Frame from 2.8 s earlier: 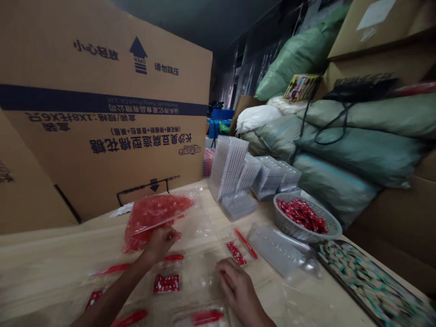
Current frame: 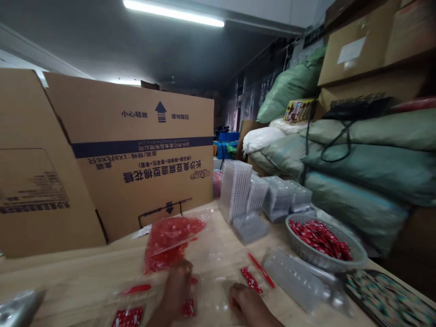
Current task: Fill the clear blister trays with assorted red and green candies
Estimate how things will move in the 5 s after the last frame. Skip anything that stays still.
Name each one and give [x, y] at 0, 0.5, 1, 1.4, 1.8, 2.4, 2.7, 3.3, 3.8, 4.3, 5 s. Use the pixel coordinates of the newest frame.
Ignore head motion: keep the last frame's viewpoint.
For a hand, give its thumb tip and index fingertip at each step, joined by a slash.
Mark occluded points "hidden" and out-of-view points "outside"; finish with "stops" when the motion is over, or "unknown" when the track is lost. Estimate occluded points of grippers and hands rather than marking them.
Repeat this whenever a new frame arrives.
small orange-red candy packet: hidden hidden outside outside outside [223, 304] [223, 300] [225, 303] stops
small orange-red candy packet: hidden hidden hidden hidden hidden hidden hidden hidden hidden outside [215, 296]
handful of red candy packets: hidden hidden hidden hidden hidden hidden hidden [173, 248] outside outside outside
left hand: [196, 274]/[196, 278] [185, 251]/[181, 257] outside outside outside [225, 321]/[222, 321] [216, 299]/[212, 304] [180, 240]/[180, 241] [205, 313]/[206, 310] outside [199, 317]/[194, 315]
right hand: [239, 305]/[230, 308] [223, 294]/[217, 298] outside outside outside [229, 310]/[224, 314] [229, 306]/[223, 310] [237, 318]/[228, 315] [204, 326]/[205, 323] outside [216, 302]/[213, 309]

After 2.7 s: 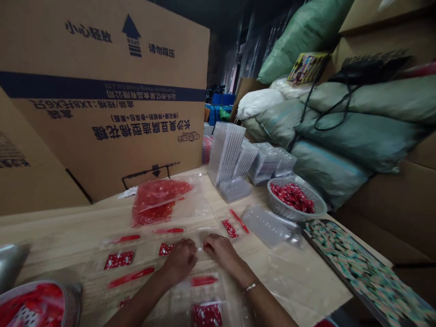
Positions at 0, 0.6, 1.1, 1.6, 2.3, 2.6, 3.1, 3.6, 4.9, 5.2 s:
small orange-red candy packet: hidden hidden hidden [192, 286] [197, 243] [199, 251] [199, 254] [202, 250] stops
small orange-red candy packet: hidden hidden hidden hidden hidden hidden hidden [186, 265] [191, 249] [192, 242]
handful of red candy packets: hidden [157, 208] [182, 267] [178, 290] [170, 267] [169, 275] [179, 268] [182, 278] [162, 295] [159, 313]
left hand: [197, 245]/[194, 248] [164, 201]/[164, 201] [187, 255]/[188, 253] [196, 289]/[190, 288] [182, 258]/[177, 257] [178, 260]/[182, 256] [185, 256]/[190, 255] [187, 255]/[191, 260] [174, 275]/[175, 270] [174, 288]/[172, 288]
right hand: [208, 249]/[203, 252] [214, 257]/[207, 255] [185, 265]/[186, 262] [192, 286]/[195, 291] [197, 247]/[194, 251] [198, 251]/[194, 255] [201, 256]/[197, 260] [192, 274]/[184, 271] [190, 250]/[190, 254] [185, 248]/[185, 240]

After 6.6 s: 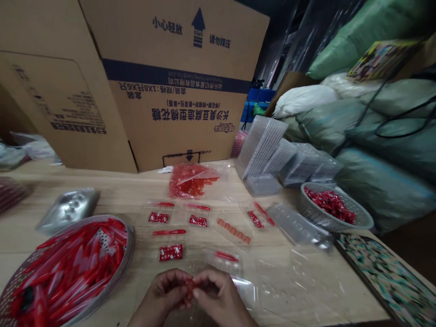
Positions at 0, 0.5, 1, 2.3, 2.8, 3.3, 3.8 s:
handful of red candy packets: [185, 292] hidden hidden [199, 295] [189, 308] [181, 320] hidden
small orange-red candy packet: [190, 285] outside [185, 321] hidden hidden hidden hidden
small orange-red candy packet: hidden hidden hidden hidden hidden [186, 317] [185, 299]
right hand: [196, 293]/[190, 289] outside outside [207, 293]/[198, 292] [203, 323]/outside outside [189, 298]/[184, 303]

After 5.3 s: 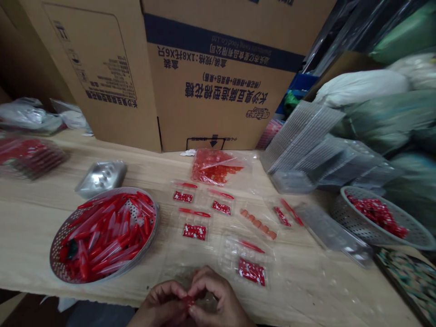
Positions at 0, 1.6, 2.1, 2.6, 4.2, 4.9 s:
small orange-red candy packet: [188, 301] hidden hidden hidden [188, 272] hidden
handful of red candy packets: hidden [217, 176] [234, 176] [201, 211] hidden [145, 282]
small orange-red candy packet: hidden hidden hidden hidden [202, 248] [183, 274]
right hand: [190, 311]/[189, 303] [214, 170]/[217, 166] [231, 164]/[229, 166] [194, 213]/[192, 200] [202, 257]/[201, 255] [175, 280]/[169, 279]

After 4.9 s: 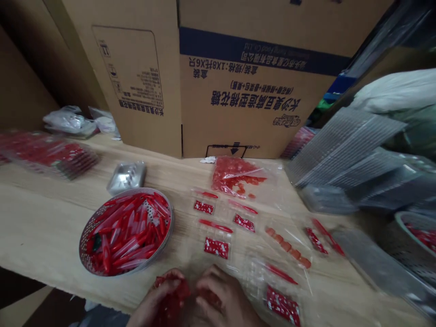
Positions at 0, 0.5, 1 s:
handful of red candy packets: [170, 300] [180, 300] [190, 300]
right hand: [200, 300]/[194, 299] [202, 299]/[198, 298] [236, 304]/[236, 300]

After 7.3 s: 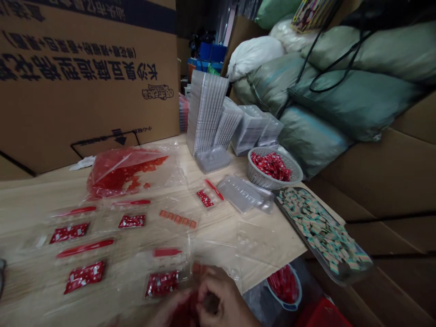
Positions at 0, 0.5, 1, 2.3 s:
small orange-red candy packet: hidden [198, 307] [205, 323] [215, 270]
right hand: [204, 308]/[200, 306] [207, 307]/[206, 309] outside/[214, 322] [219, 275]/[216, 280]

